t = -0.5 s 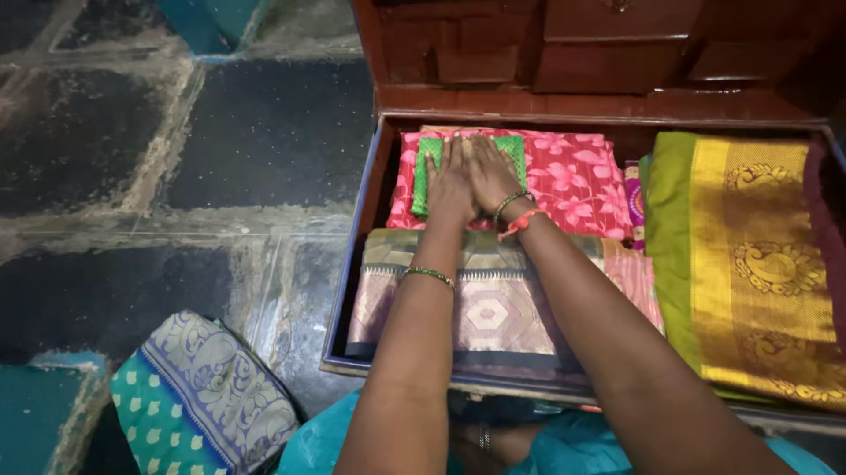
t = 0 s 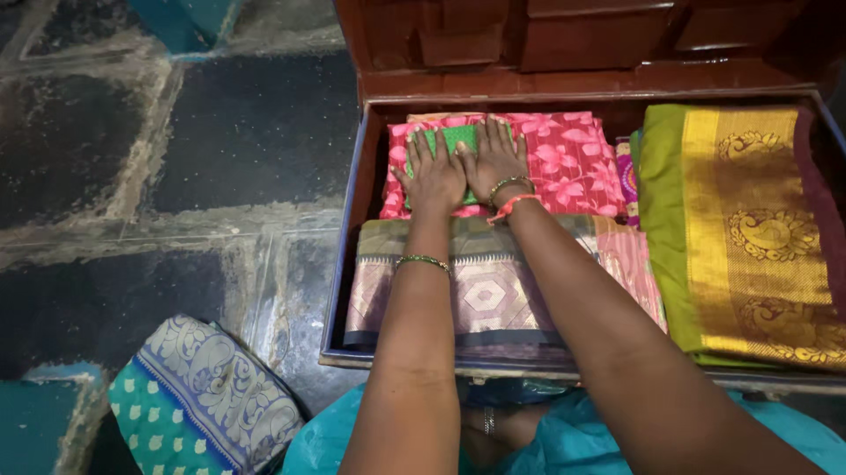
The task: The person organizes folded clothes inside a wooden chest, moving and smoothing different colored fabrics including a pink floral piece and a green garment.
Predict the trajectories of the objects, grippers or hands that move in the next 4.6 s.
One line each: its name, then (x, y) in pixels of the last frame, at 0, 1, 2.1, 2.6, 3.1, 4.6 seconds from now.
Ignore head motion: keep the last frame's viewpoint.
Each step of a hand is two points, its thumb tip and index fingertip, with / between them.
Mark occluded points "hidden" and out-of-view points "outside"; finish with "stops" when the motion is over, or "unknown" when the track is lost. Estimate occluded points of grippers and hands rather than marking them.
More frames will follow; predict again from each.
left hand: (455, 152)/(434, 129) (455, 146)/(433, 124) (549, 288)/(536, 223) (475, 351)/(466, 232) (418, 355)/(428, 233) (512, 344)/(486, 234)
right hand: (462, 148)/(484, 120) (466, 144)/(489, 117) (550, 351)/(531, 235) (585, 363)/(544, 234) (599, 364)/(562, 234) (584, 336)/(575, 232)

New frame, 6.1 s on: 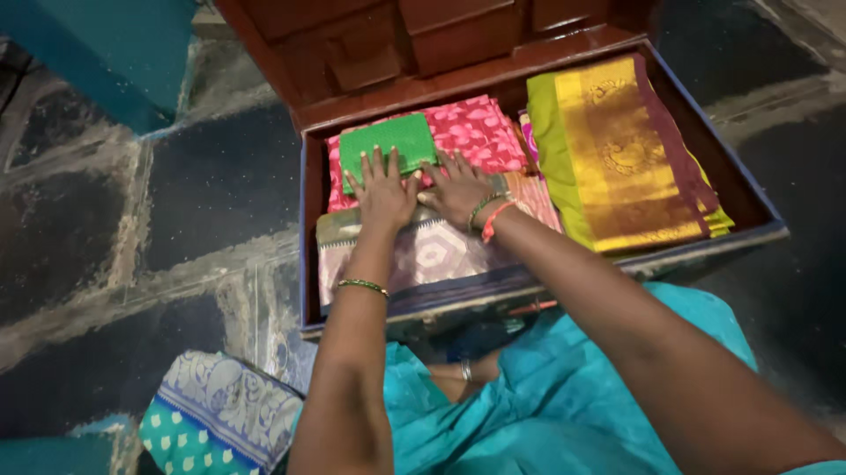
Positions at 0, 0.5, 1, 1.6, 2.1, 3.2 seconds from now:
small folded green cloth: (389, 152) (389, 152) (389, 152) (389, 152) (374, 142) (403, 140)
left hand: (417, 173)/(392, 148) (418, 172)/(397, 145) (485, 153)/(467, 124) (436, 156)/(401, 123) (412, 146)/(400, 128) (436, 178)/(438, 130)
right hand: (421, 202)/(426, 163) (420, 186)/(422, 155) (500, 123)/(517, 89) (527, 128)/(534, 96) (489, 124)/(508, 120) (484, 143)/(513, 163)

